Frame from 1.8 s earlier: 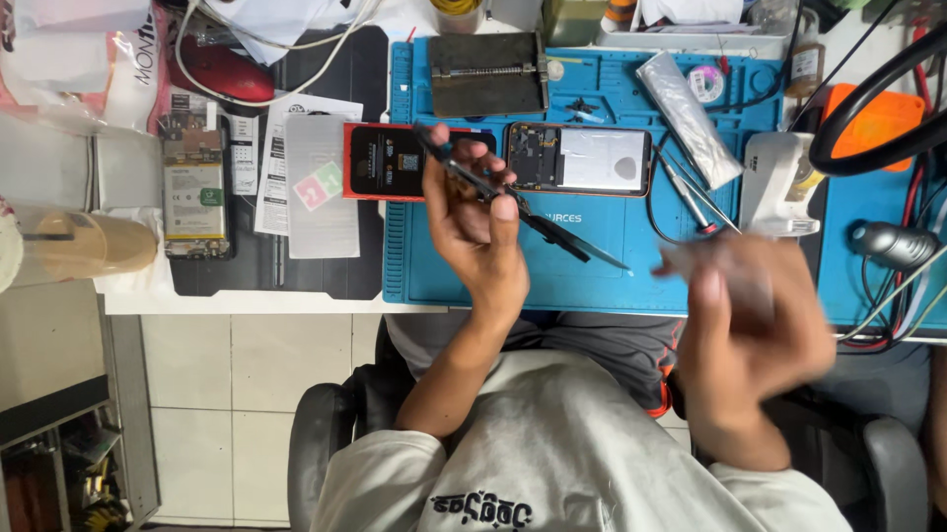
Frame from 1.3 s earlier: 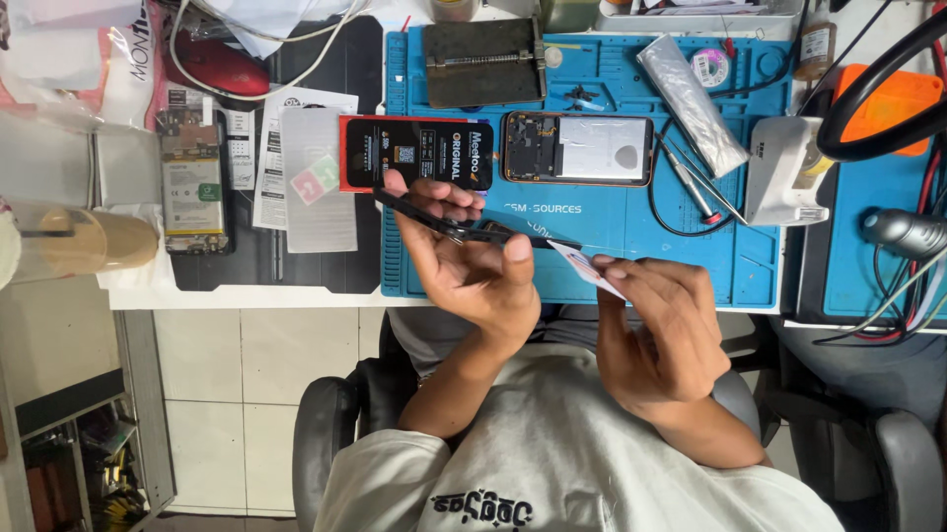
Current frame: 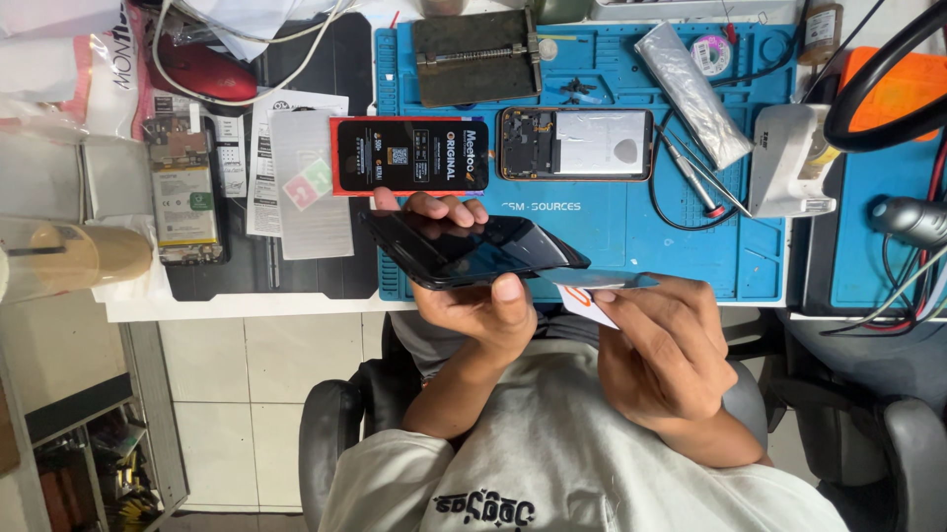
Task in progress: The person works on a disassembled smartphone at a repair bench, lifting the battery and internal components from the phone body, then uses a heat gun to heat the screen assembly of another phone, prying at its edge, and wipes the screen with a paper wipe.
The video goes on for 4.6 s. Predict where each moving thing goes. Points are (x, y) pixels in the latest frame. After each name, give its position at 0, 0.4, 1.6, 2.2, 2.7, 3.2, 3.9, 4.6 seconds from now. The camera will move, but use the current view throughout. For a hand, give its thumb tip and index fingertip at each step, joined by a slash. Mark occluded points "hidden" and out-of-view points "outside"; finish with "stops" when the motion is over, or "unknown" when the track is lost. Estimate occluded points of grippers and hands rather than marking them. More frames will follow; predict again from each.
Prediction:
black phone screen assembly: (471, 248) (465, 245) (473, 198) (481, 197) (470, 199) (461, 216) (452, 188) (458, 208)
white plastic pry card with logo: (587, 304) (581, 310) (566, 241) (573, 239) (560, 228) (522, 256) (557, 225) (549, 244)
thin translucent pry sheet: (592, 278) (587, 287) (557, 236) hidden hidden hidden hidden hidden
left hand: (507, 292)/(386, 189) (500, 298)/(386, 175) (511, 211)/(407, 153) (564, 240)/(426, 152) (542, 226)/(403, 156) (469, 228)/(418, 141) (504, 202)/(377, 135) (526, 246)/(396, 163)
right hand: (621, 306)/(614, 289) (625, 309)/(618, 294) (604, 261)/(595, 232) (598, 242)/(615, 237) (592, 237)/(602, 225) unknown

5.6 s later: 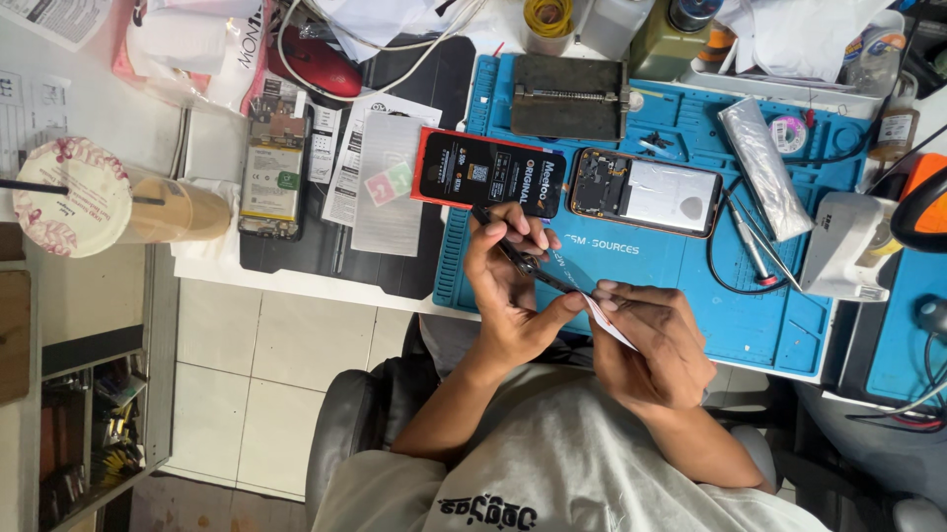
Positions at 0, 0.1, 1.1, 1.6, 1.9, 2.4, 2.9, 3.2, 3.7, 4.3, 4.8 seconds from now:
black phone screen assembly: (533, 263) (535, 263) (599, 254) (606, 272) (595, 262) (581, 246) (584, 275) (594, 290) (596, 290) stops
white plastic pry card with logo: (608, 321) (608, 321) (538, 255) (529, 262) (527, 252) (525, 267) (514, 293) (523, 312) (525, 311) stops
black heat gun with metal nozzle: hidden hidden hidden hidden hidden outside (815, 332) (788, 331) (791, 322) (775, 364) (790, 357)
left hand: (586, 306)/(502, 225) (585, 308)/(506, 225) (563, 184)/(614, 134) (557, 220)/(629, 175) (545, 213)/(608, 166) (535, 223)/(565, 156) (544, 213)/(585, 185) (541, 251)/(589, 211) (583, 215)/(648, 223) (598, 233)/(670, 229) (579, 231)/(636, 217)
right hand: (585, 294)/(613, 302) (585, 296)/(614, 303) outside unknown

